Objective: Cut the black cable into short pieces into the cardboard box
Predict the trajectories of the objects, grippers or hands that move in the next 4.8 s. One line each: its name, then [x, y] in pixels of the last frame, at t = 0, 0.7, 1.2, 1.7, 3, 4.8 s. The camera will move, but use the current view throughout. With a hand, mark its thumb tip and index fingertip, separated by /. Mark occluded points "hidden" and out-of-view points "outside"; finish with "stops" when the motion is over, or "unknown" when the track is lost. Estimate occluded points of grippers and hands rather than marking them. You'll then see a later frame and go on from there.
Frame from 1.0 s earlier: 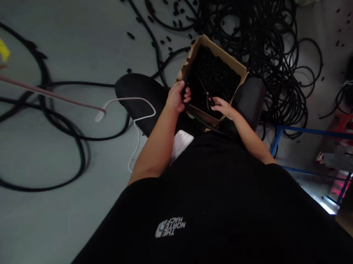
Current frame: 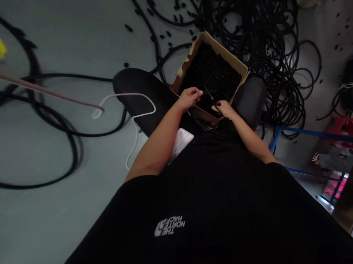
black scissors: [214, 102] [214, 102] [214, 102] hidden [214, 123] [221, 109]
black cable: [193, 103] [193, 101] [194, 103] [190, 94] [185, 92] [205, 103]
left hand: [206, 93]/[199, 95] [207, 90]/[201, 96] [208, 96]/[199, 99] [195, 80]/[188, 81] [180, 66]/[182, 78] [230, 117]/[227, 122]

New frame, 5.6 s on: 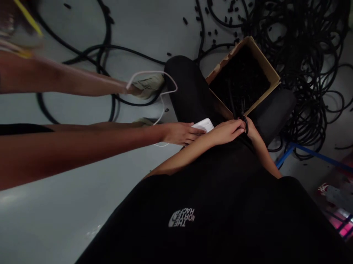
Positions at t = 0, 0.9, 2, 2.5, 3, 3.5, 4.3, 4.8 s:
black scissors: [243, 118] [241, 118] [232, 130] [237, 140] [243, 143] [237, 134] [249, 118] [244, 110]
black cable: [233, 105] [231, 105] [212, 89] [227, 95] [234, 91] [240, 88] [225, 92] [232, 102]
left hand: [245, 130]/[243, 132] [209, 124]/[206, 123] [214, 77]/[215, 88] [228, 91]/[231, 108] unknown
right hand: [232, 120]/[238, 121] [233, 123]/[236, 122] [225, 130]/[228, 138] [229, 139]/[233, 152] [227, 137]/[230, 148] [224, 129]/[226, 134] [239, 120]/[243, 117] [234, 111]/[239, 112]

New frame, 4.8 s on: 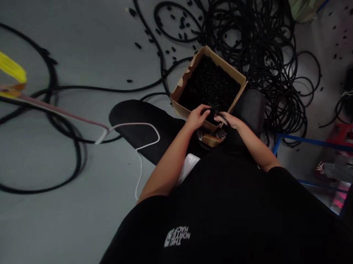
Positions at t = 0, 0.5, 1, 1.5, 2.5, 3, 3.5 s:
left hand: [211, 110]/[210, 110] [200, 107]/[204, 107] [209, 105]/[204, 112] [208, 108]/[203, 109] [212, 111]/[204, 109] [210, 106]/[205, 110] [214, 111]/[206, 109]

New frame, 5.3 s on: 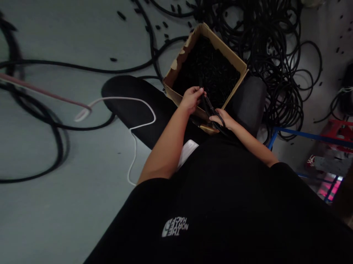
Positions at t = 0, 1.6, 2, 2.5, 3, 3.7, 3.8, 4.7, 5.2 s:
black scissors: [216, 114] [218, 99] stops
left hand: [208, 85]/[200, 90] [207, 87]/[198, 94] [205, 93]/[202, 92] [208, 97]/[200, 93] [205, 100]/[201, 96] [209, 98]/[201, 95] stops
right hand: [201, 120]/[213, 116] [216, 104]/[219, 102] [215, 105]/[217, 105] [212, 100]/[215, 103] [216, 104]/[218, 104] [214, 104]/[217, 105] [214, 104]/[217, 104] [215, 107]/[217, 104] [217, 105]/[218, 104]

